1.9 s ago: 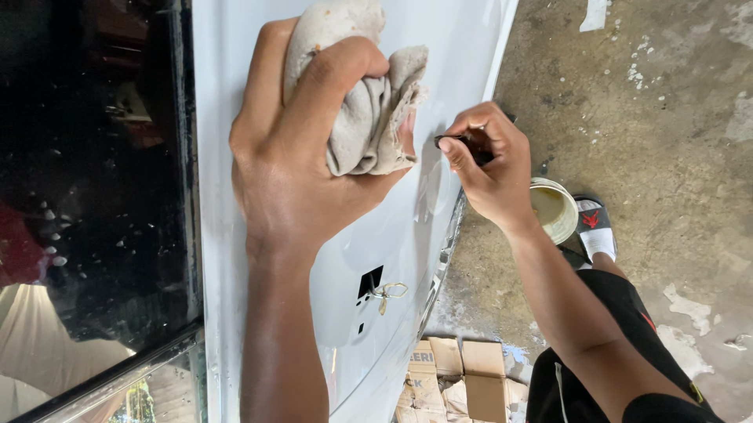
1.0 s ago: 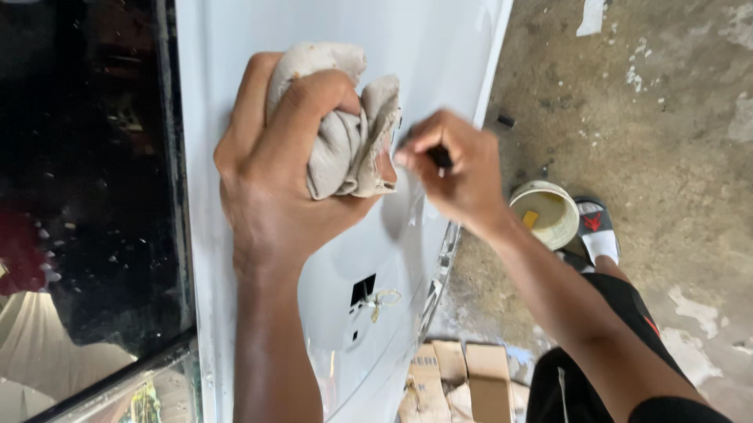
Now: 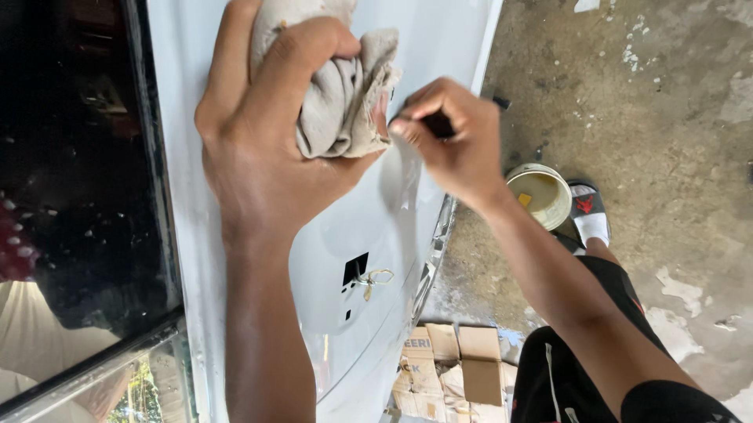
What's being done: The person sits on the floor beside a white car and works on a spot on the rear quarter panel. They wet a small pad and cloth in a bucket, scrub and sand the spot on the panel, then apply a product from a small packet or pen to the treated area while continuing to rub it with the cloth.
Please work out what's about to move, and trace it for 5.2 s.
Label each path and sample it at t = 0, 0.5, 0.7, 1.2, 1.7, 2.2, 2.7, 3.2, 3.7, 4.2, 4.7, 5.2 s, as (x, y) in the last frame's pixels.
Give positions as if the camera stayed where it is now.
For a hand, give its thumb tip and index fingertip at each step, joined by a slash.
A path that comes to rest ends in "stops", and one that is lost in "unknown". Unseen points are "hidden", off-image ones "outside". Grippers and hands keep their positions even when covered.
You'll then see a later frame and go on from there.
beige cloth rag: (328, 82) (349, 83) (354, 82) (357, 81) (353, 83) (333, 86) (329, 82) (329, 79) (323, 83) (322, 83) (308, 91) (313, 84)
small black sanding pad: (432, 122) (505, 142) (459, 151) (445, 113) (440, 117) (432, 95) (427, 108) (422, 131) (404, 117) (415, 102) (405, 131) (405, 131)
left hand: (374, 108)/(342, 57) (380, 116)/(350, 58) (380, 115)/(353, 57) (388, 119)/(355, 58) (395, 109)/(357, 48) (384, 100)/(353, 45) (371, 104)/(342, 49) (379, 108)/(345, 53) (372, 113)/(339, 59) (372, 102)/(337, 58) (366, 102)/(317, 74) (374, 100)/(326, 62)
right hand: (405, 123)/(414, 127) (541, 134)/(484, 119) (476, 142)/(458, 141) (408, 122)/(423, 115) (406, 102)/(420, 109) (398, 104)/(414, 111) (386, 110)/(398, 113) (386, 100)/(405, 105) (376, 127)/(392, 129) (366, 116)/(388, 116) (366, 119)/(384, 122) (363, 117)/(378, 118)

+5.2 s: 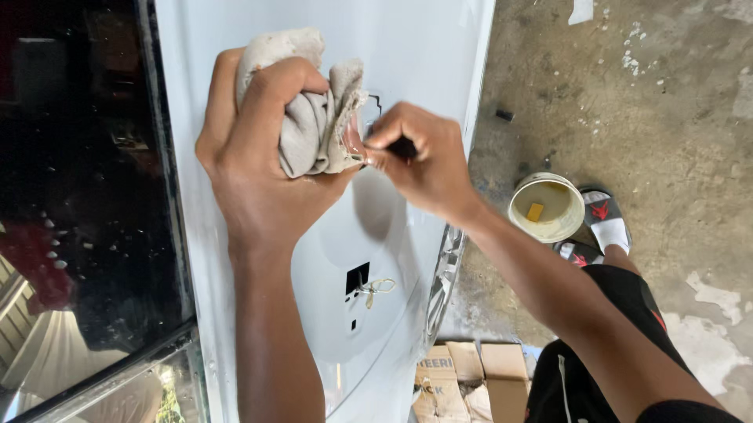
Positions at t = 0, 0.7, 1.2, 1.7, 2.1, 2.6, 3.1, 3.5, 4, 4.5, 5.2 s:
small black sanding pad: (400, 147) (399, 148) (413, 142) (398, 153) (401, 156) (396, 145) (422, 135) (389, 145) (405, 152) (408, 137) (411, 100)
left hand: (363, 119)/(315, 88) (363, 126)/(314, 100) (374, 116)/(328, 73) (367, 121)/(317, 81) (364, 129)/(318, 89) (368, 126)/(318, 87) (366, 120)/(323, 83) (358, 128)/(314, 92) (365, 135)/(320, 89) (366, 127)/(320, 85) (351, 128)/(317, 95)
right hand: (361, 136)/(374, 136) (367, 158)/(377, 155) (366, 144)/(385, 142) (366, 151)/(382, 148) (365, 164)/(382, 156) (357, 147)/(376, 146) (375, 135)/(394, 134) (363, 151)/(383, 147) (369, 160)/(389, 156) (368, 127)/(390, 132) (374, 114)/(389, 118)

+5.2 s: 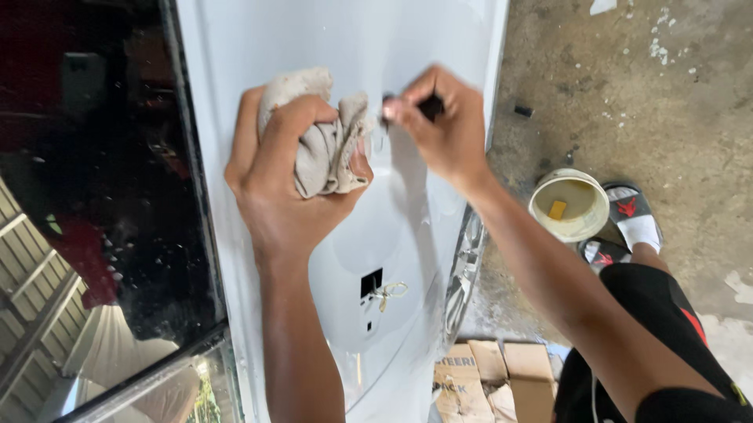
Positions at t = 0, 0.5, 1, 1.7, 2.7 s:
small black sanding pad: (421, 107) (416, 101) (409, 131) (421, 126) (433, 162)
left hand: (361, 142)/(328, 116) (366, 142)/(328, 116) (369, 140)/(328, 110) (372, 145)/(331, 118) (379, 156)/(334, 119)
right hand: (386, 123)/(401, 125) (372, 114)/(388, 117) (361, 131)/(378, 134) (378, 138)/(391, 128) (401, 165)/(414, 158)

